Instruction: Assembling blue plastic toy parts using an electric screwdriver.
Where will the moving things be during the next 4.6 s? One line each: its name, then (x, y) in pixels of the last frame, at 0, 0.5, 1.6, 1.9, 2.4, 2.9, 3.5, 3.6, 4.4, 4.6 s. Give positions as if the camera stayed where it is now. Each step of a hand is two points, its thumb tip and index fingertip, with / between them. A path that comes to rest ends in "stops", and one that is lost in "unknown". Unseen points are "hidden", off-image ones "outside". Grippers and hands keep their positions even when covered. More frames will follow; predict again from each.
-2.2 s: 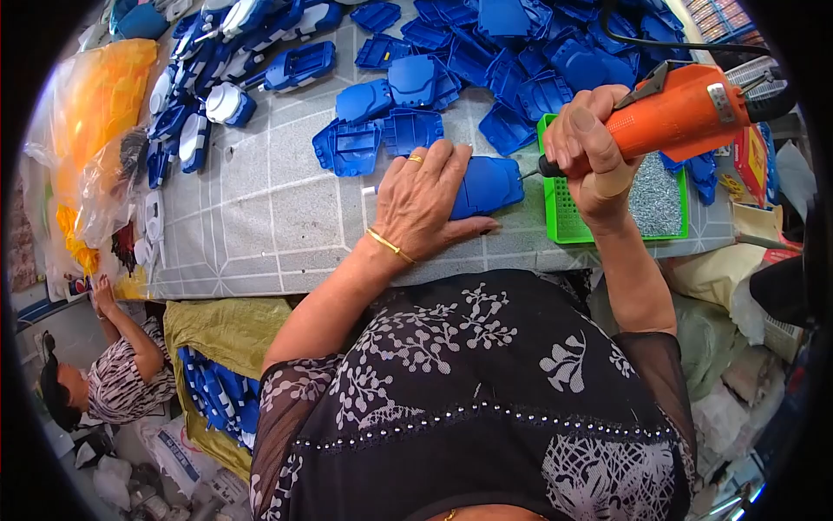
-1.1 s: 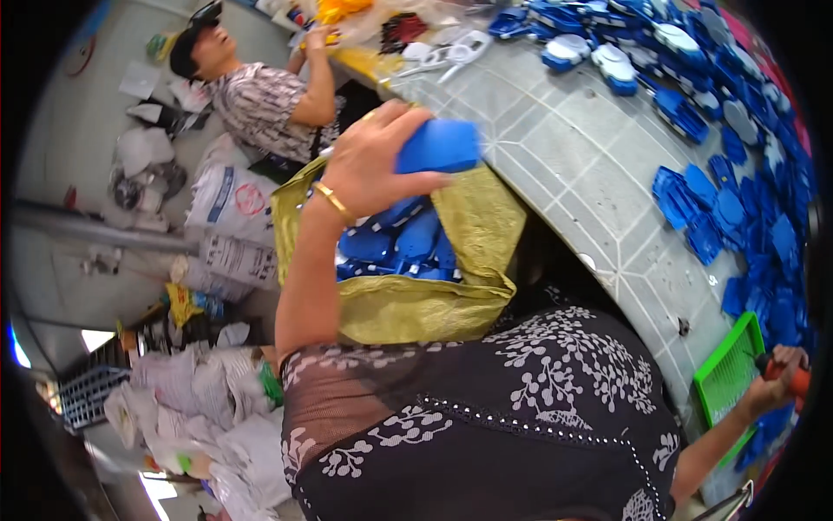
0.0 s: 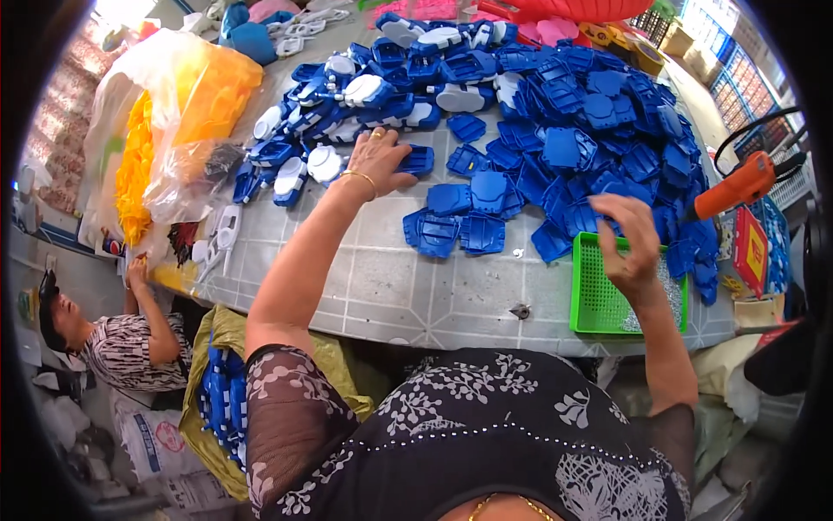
orange electric screwdriver: (735, 186) (735, 186) (735, 186) (735, 186) (735, 186) (735, 186) (735, 186) (735, 186) (737, 206) (725, 225)
blue and white toy body: (407, 159) (380, 193) (503, 280) (504, 281) (504, 281) (502, 280) (505, 280) (509, 278) (513, 284) (513, 284)
blue plastic cover: (488, 190) (486, 191) (530, 275) (525, 276) (526, 278) (525, 278) (519, 278) (523, 277) (529, 284) (529, 284)
left hand: (412, 182)/(406, 156) (393, 211)/(373, 175) (508, 308)/(508, 254) (511, 307)/(511, 254) (515, 307)/(512, 256) (514, 307)/(512, 256) (516, 308)/(512, 253) (520, 308)/(517, 253) (517, 312)/(521, 259) (515, 310)/(521, 259)
right hand: (606, 221)/(599, 206) (492, 199)/(479, 173) (543, 299)/(534, 263) (539, 302)/(526, 270) (542, 298)/(527, 267) (541, 301)/(523, 272) (542, 299)/(529, 264) (547, 297)/(536, 263) (708, 203)/(711, 187) (686, 219)/(692, 214)

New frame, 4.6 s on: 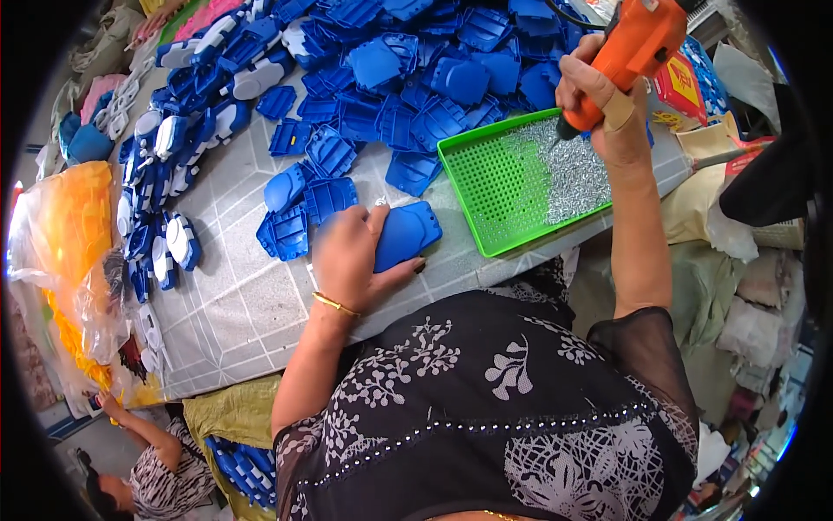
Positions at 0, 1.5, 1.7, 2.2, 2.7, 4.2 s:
orange electric screwdriver: (627, 55) (600, 115) (499, 139) (463, 146) (455, 147) (514, 55)
blue and white toy body: (396, 237) (397, 237) (401, 234) (399, 236) (400, 235) (187, 441)
blue plastic cover: (410, 231) (412, 230) (415, 226) (414, 229) (414, 228) (181, 430)
left hand: (413, 263)/(387, 209) (417, 261)/(388, 208) (417, 260)/(389, 207) (420, 260)/(390, 208) (421, 260)/(391, 208) (206, 430)/(164, 438)
right hand: (566, 68)/(573, 59) (563, 111)/(571, 107) (487, 139)/(501, 123) (457, 157)/(478, 133) (437, 168)/(458, 148) (475, 52)/(480, 38)

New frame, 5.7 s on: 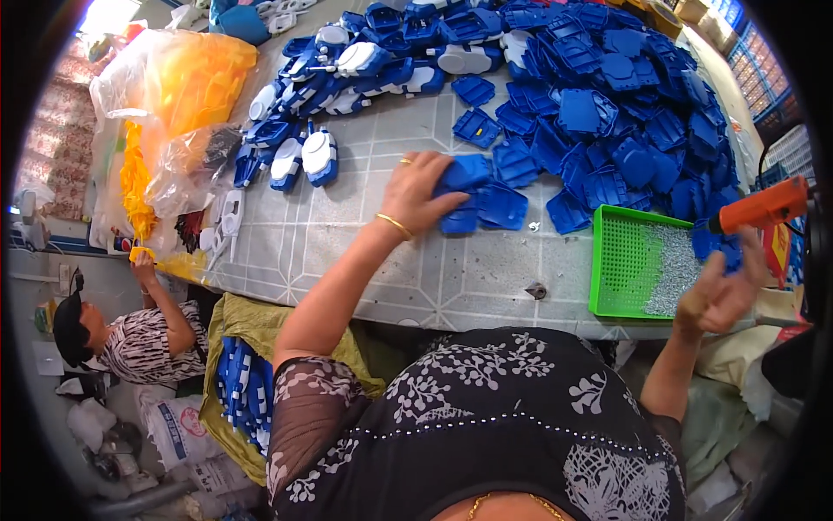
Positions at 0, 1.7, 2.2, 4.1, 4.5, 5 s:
blue and white toy body: (319, 156) (518, 277) (515, 287) (515, 287) (515, 287) (510, 277)
blue plastic cover: hidden hidden hidden (532, 217) (543, 259) (539, 274)
left hand: (463, 198)/(452, 162) (514, 311)/(524, 248) (476, 247)/(462, 215) (505, 214)/(520, 199) (517, 253)/(533, 226) (512, 303)/(515, 243)
right hand: (719, 251)/(746, 234) (544, 255)/(539, 223) (506, 154)/(506, 141) (551, 241)/(540, 217) (554, 292)/(551, 242) (553, 302)/(549, 264)

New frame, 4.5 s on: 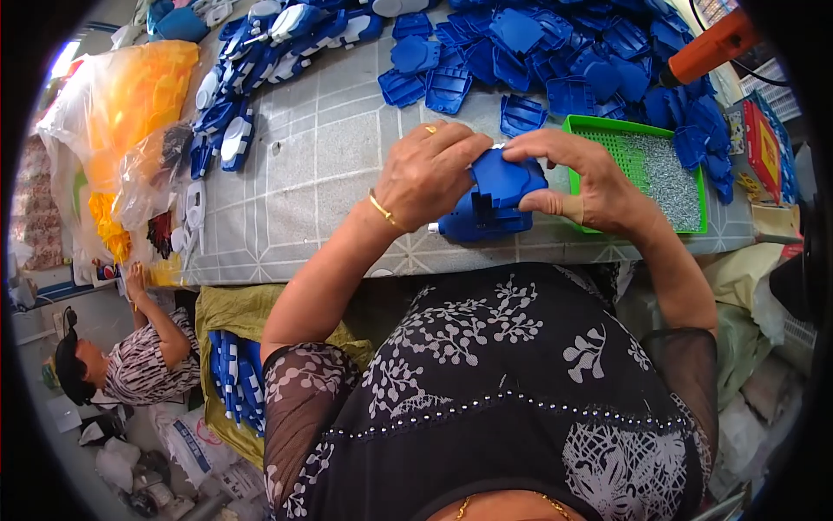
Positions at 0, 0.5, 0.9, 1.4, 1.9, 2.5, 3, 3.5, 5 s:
orange electric screwdriver: (712, 48) (712, 48) (712, 48) (712, 48) (712, 48) (707, 44) (723, 84) (746, 146) (704, 112)
blue and white toy body: (484, 219) (475, 205) (480, 204) (481, 201) (490, 195) (519, 186) stops
blue plastic cover: (506, 176) (507, 196) (517, 193) (513, 192) (508, 190) (535, 184) stops
left hand: (476, 176)/(487, 141) (485, 235)/(473, 168) (495, 235)/(483, 170) (493, 232)/(485, 167) (506, 232)/(494, 159) (523, 218)/(516, 158) stops
right hand: (525, 210)/(511, 154) (529, 225)/(515, 183) (543, 223)/(520, 183) (541, 217)/(520, 183) (535, 211)/(512, 177) (692, 68)/(700, 37) (662, 76)/(675, 46) (675, 131)/(680, 133) (625, 120)/(631, 110)

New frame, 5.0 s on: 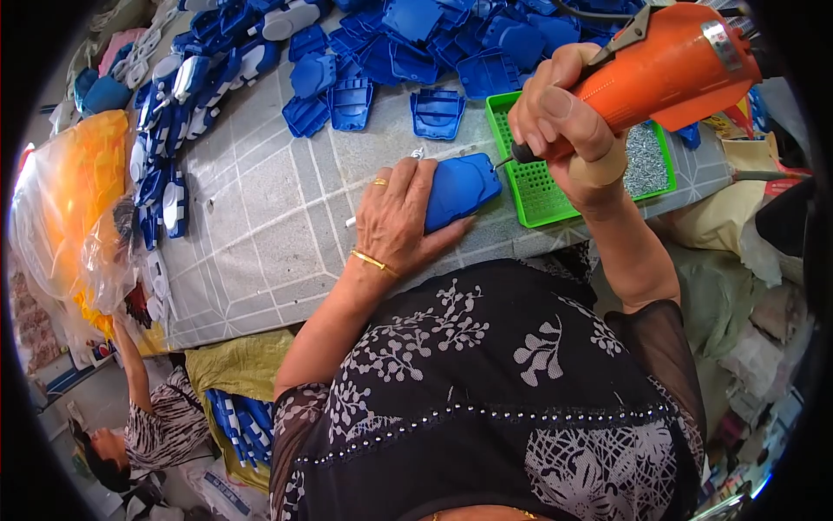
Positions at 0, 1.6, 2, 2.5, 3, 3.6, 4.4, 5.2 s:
orange electric screwdriver: (647, 78) (608, 64) (622, 26) (670, 18) outside stops
blue and white toy body: (450, 190) (232, 278) hidden hidden hidden hidden hidden hidden
blue plastic cover: (469, 184) (236, 259) hidden hidden hidden hidden hidden hidden
blue and white toy body: hidden hidden hidden hidden hidden hidden outside (386, 182)
left hand: (464, 222)/(436, 161) (269, 298)/(203, 277) (231, 422)/(197, 425) (364, 139)/(320, 121) (353, 104)/(318, 104) (373, 110)/(340, 73) (365, 103)/(339, 77) (310, 88)/(298, 82)
right hand: (541, 99)/(548, 82) (613, 32)/(609, 40) (562, 29)/(564, 6) (607, 23)/outside (613, 116)/(642, 95) (400, 79)/(384, 47) (298, 7)/(291, 2) (449, 207)/(428, 205)

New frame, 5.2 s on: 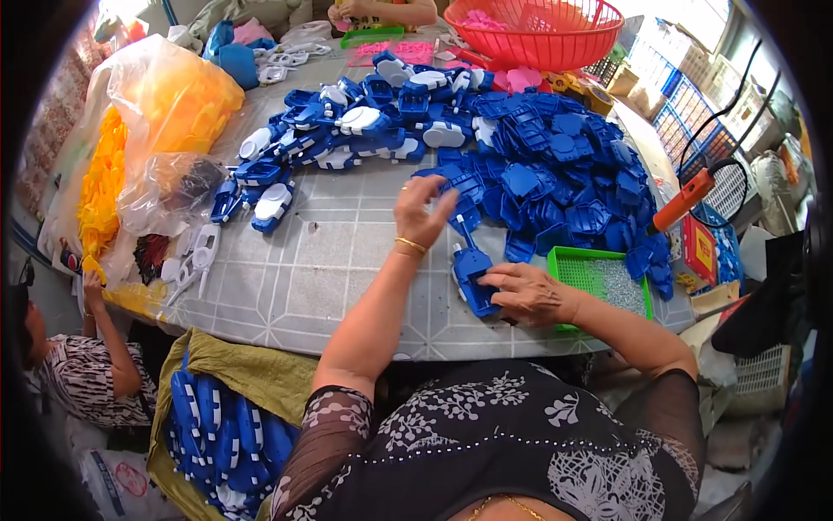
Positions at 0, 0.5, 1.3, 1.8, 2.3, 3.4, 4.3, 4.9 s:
orange electric screwdriver: (683, 199) (683, 199) (683, 199) (683, 199) (683, 199) (622, 201) (627, 222) (631, 227)
blue and white toy body: (475, 280) (484, 293) (482, 280) (478, 276) (489, 297) (502, 292) (499, 287) (487, 318)
blue and white toy body: (445, 135) (445, 135) (474, 142) (498, 214) (508, 238) stops
left hand: (451, 195)/(444, 187) (500, 280)/(489, 266) (499, 257)/(476, 250) (493, 266)/(470, 248) (487, 320)/(486, 276) (502, 315)/(494, 278) (502, 310)/(491, 276) (459, 351)/(442, 325)
right hand: (509, 310)/(500, 302) (466, 148)/(460, 132) (476, 132)/(477, 131) (501, 233)/(501, 211) (658, 258)/(683, 255) (623, 202)/(605, 187) (602, 230)/(602, 210) (603, 230)/(605, 215)

